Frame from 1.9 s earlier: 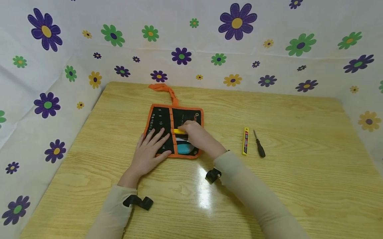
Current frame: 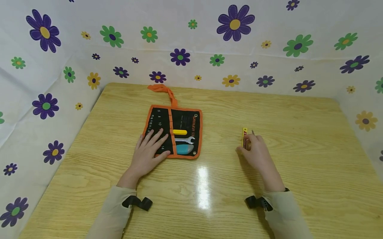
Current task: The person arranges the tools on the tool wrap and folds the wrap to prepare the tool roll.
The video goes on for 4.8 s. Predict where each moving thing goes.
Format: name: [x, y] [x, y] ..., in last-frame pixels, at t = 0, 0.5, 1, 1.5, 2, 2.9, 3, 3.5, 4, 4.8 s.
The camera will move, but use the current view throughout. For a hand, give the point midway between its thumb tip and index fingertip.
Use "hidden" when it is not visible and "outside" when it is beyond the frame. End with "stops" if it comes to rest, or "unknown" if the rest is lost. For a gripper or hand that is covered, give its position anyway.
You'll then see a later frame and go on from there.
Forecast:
yellow blade case: [245, 139] [244, 139] [238, 140] [230, 138] [220, 133] [197, 127] [195, 127] [188, 125] [184, 124] [182, 124]
right hand: [240, 142] [241, 143] [240, 145] [232, 142] [223, 137] [202, 131] [200, 130] [193, 126] [190, 125] [188, 123]

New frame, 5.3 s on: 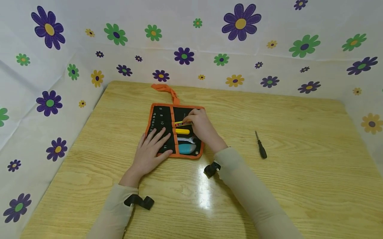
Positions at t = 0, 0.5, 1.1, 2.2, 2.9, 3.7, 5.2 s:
right hand: [189, 122] [186, 124] [192, 125] [192, 127] [211, 135] [248, 138] [255, 145]

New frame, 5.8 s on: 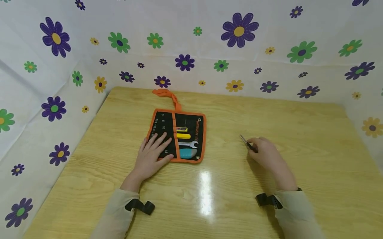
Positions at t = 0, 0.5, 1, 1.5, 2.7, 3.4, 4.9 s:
black-handled screwdriver: [250, 145] [212, 130] [193, 122] [188, 123] [181, 122] stops
right hand: [247, 145] [214, 132] [195, 124] [189, 123] [183, 121] [183, 128] [181, 151]

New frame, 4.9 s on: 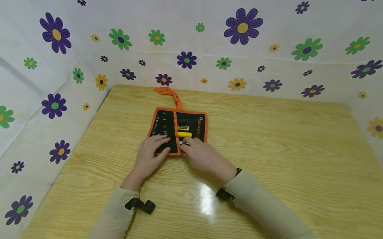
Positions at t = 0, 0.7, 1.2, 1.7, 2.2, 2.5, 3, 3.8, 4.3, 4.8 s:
black tool wrap with orange trim: [178, 132] [178, 129] [178, 128] [178, 128] [179, 130] [179, 132] [179, 132] [178, 130] [179, 135] [180, 140]
left hand: [172, 143] [166, 140] [168, 141] [169, 142] [167, 140] [165, 138] stops
right hand: [183, 150] [186, 136] [185, 142] [186, 141] [186, 137] [187, 136] [189, 131] [186, 134] [190, 134] [194, 136]

